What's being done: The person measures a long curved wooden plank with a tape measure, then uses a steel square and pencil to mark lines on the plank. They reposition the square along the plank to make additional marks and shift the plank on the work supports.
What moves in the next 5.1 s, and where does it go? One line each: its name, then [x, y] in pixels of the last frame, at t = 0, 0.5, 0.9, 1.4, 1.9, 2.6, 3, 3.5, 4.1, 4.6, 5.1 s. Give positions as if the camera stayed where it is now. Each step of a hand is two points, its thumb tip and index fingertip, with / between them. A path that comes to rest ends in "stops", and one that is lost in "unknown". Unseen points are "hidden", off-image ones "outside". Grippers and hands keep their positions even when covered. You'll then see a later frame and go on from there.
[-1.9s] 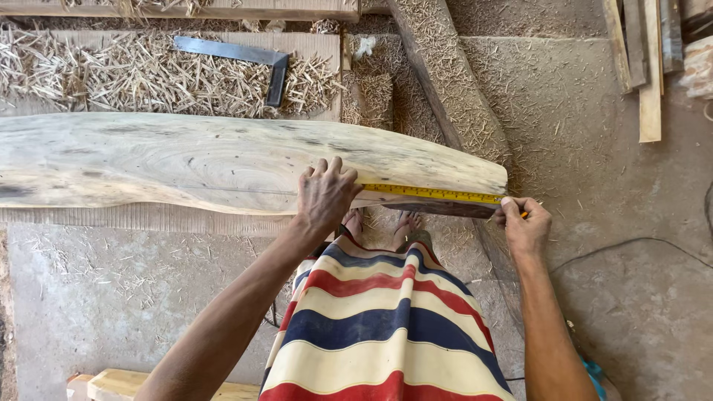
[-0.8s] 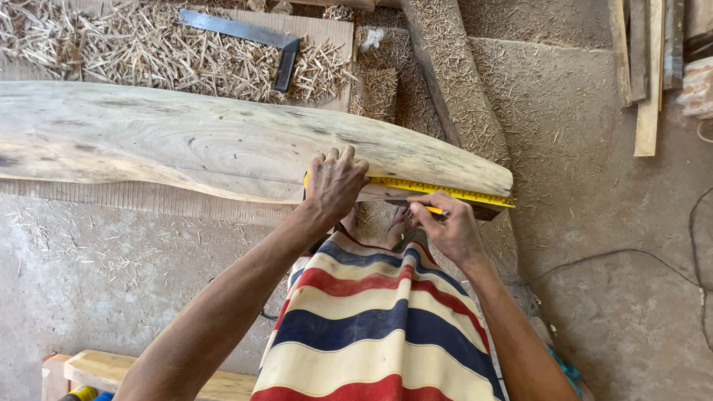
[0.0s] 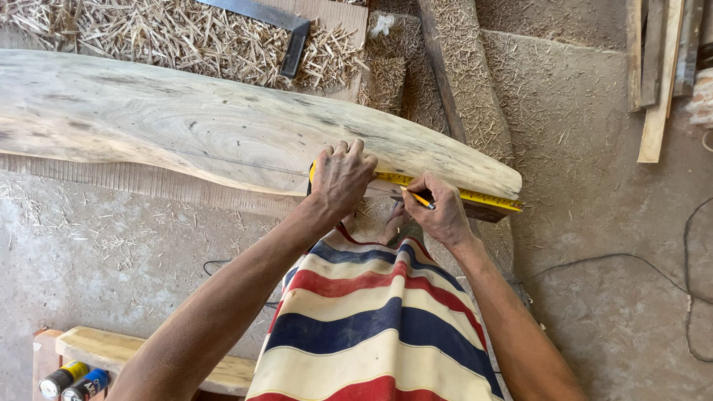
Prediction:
yellow tape measure: [329, 175] [326, 174] [327, 173] [327, 174] [335, 176] [285, 278] [219, 145] outside [176, 28] stops
steel try square: [273, 16] [273, 16] [273, 16] [273, 16] [273, 16] [273, 16] [273, 16] [273, 16] [265, 14] [271, 31] [405, 141]
yellow pencil: [420, 198] [417, 197] [417, 198] [419, 194] [443, 199] [508, 245] hidden hidden hidden hidden [391, 238]
left hand: [371, 178]/[364, 168] [369, 179]/[362, 168] [370, 179]/[362, 168] [370, 179]/[362, 168] [372, 177]/[361, 168] [271, 237]/[264, 233] [193, 114]/[224, 119] [234, 21]/outside [310, 62]/[285, 46] [278, 79]/[272, 71] [361, 192]/[372, 174]
right hand: [403, 194]/[412, 193] [401, 192]/[409, 192] [401, 191]/[409, 193] [403, 190]/[410, 192] [423, 195]/[426, 197] [495, 237]/[495, 229] [492, 217]/[470, 212] [431, 248]/[430, 247] [402, 318]/[396, 312] [408, 275]/[405, 266] [382, 224]/[382, 216]

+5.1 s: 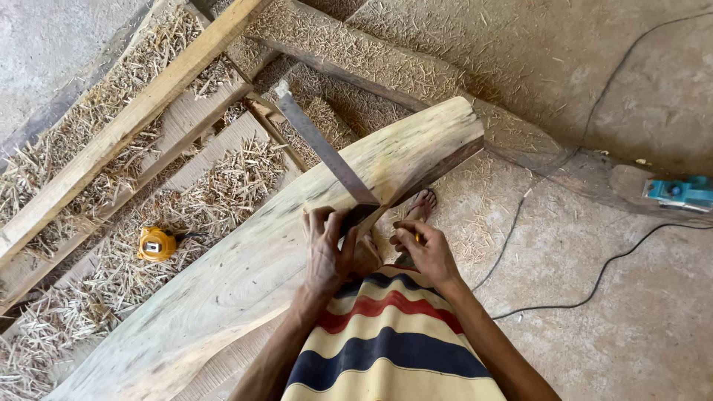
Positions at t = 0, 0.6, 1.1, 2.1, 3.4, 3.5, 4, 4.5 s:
yellow pencil: [418, 236] [421, 240] [419, 240] [365, 195] [353, 178] stops
left hand: [353, 230]/[347, 211] [356, 232]/[349, 214] [359, 232]/[353, 216] [363, 230]/[355, 218] [335, 238]/[326, 223] [337, 237]/[328, 223] [336, 236]/[328, 223] [352, 229]/[343, 215]
right hand: [399, 233]/[396, 227] [406, 234]/[400, 229] [404, 234]/[399, 230] [372, 204]/[371, 205] [374, 211]/[370, 196] [371, 211]/[366, 195] [373, 210]/[373, 196] [373, 212]/[372, 199]

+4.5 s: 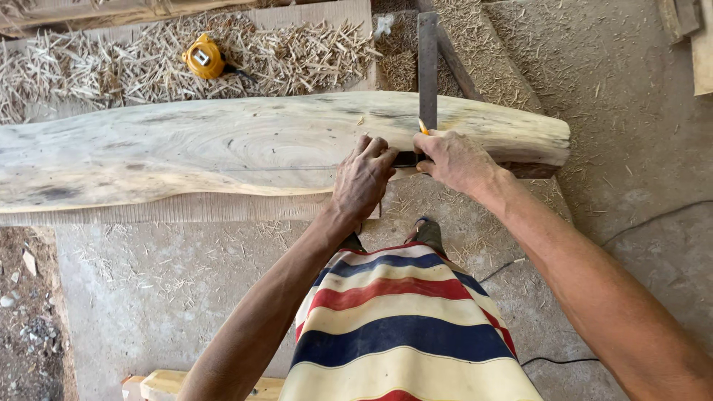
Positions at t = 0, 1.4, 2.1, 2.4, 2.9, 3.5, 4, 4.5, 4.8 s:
yellow pencil: [423, 128] [455, 155] [453, 156] [453, 157] [453, 158] [450, 160] [453, 159] [440, 179] [436, 164]
left hand: [391, 171]/[393, 153] [383, 172]/[389, 158] [386, 170]/[389, 158] [388, 171]/[390, 157] [390, 172]/[391, 156] [388, 172]/[388, 158] [381, 177]/[422, 153] stops
right hand: [418, 171]/[424, 159] [429, 173]/[435, 168] [430, 173]/[435, 169] [428, 174]/[433, 170] [429, 175]/[434, 171] [428, 174]/[432, 170] [433, 171]/[433, 169] [436, 184]/[437, 180] [435, 168]/[436, 168]

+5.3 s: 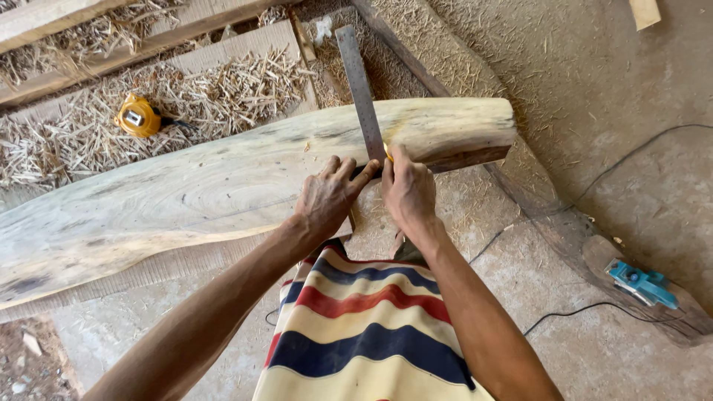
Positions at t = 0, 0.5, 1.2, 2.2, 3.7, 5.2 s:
steel try square: [365, 114] [365, 111] [366, 112] [365, 115] [422, 213] [456, 163]
yellow pencil: [389, 155] [390, 154] [396, 176] [420, 201] [483, 207] hidden
left hand: [342, 196]/[375, 162] [343, 193]/[375, 160] [340, 197]/[375, 160] [343, 190]/[370, 155] [475, 245]/[469, 236] [407, 177]/[410, 183]
right hand: [389, 161]/[389, 164] [386, 156]/[388, 155] [391, 181]/[395, 175] [417, 200]/[417, 190] [468, 225]/[460, 221] [502, 164]/[494, 170]

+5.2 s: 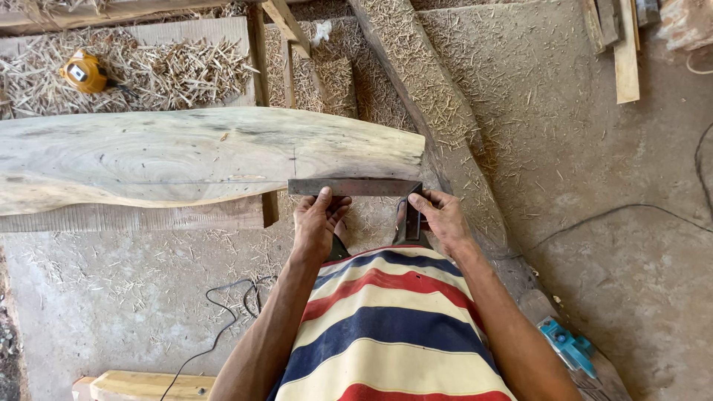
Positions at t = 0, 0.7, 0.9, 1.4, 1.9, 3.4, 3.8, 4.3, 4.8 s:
steel try square: [373, 187] [376, 187] [377, 187] [378, 187] [371, 189] [329, 182] [347, 184] [387, 184] [338, 181]
yellow pencil: hidden [434, 196] [434, 196] [434, 196] [432, 197] [312, 175] [354, 179] [422, 177] [309, 174]
left hand: [325, 189]/[328, 196] [327, 188]/[332, 193] [326, 190]/[332, 194] [330, 188]/[338, 190] [365, 186]/[379, 193] [384, 186]/[385, 183] [376, 181]/[382, 185] [376, 182]/[383, 191] [387, 184]/[391, 188]
right hand: [412, 198]/[406, 202] [419, 196]/[417, 194] [418, 197]/[417, 195] [418, 197]/[417, 195] [413, 198]/[413, 195] [316, 181]/[320, 175] [362, 186]/[365, 181] [427, 183]/[433, 179] [318, 178]/[316, 171]

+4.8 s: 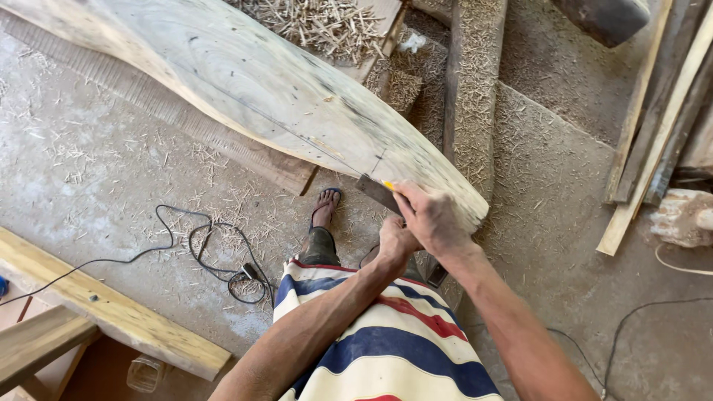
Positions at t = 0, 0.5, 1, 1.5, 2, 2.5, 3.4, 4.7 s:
steel try square: [382, 195] [416, 218] [375, 195] [422, 222] [400, 209] [333, 229] [292, 351] [349, 264]
yellow pencil: [389, 186] [458, 235] [381, 185] [468, 234] [425, 215] [499, 293] [499, 357] [512, 176]
left hand: [425, 224]/[423, 228] [421, 217]/[418, 224] [420, 223]/[416, 227] [419, 218]/[420, 225] [418, 221]/[420, 226] [330, 226]/[340, 228] [311, 357]/[296, 358] [359, 275]/[337, 253]
right hand: [395, 195]/[396, 187] [470, 248]/[467, 246] [388, 199]/[388, 193] [473, 250]/[474, 245] [438, 227]/[437, 228] [493, 294]/[493, 285] [490, 328]/[484, 326] [492, 174]/[491, 168]

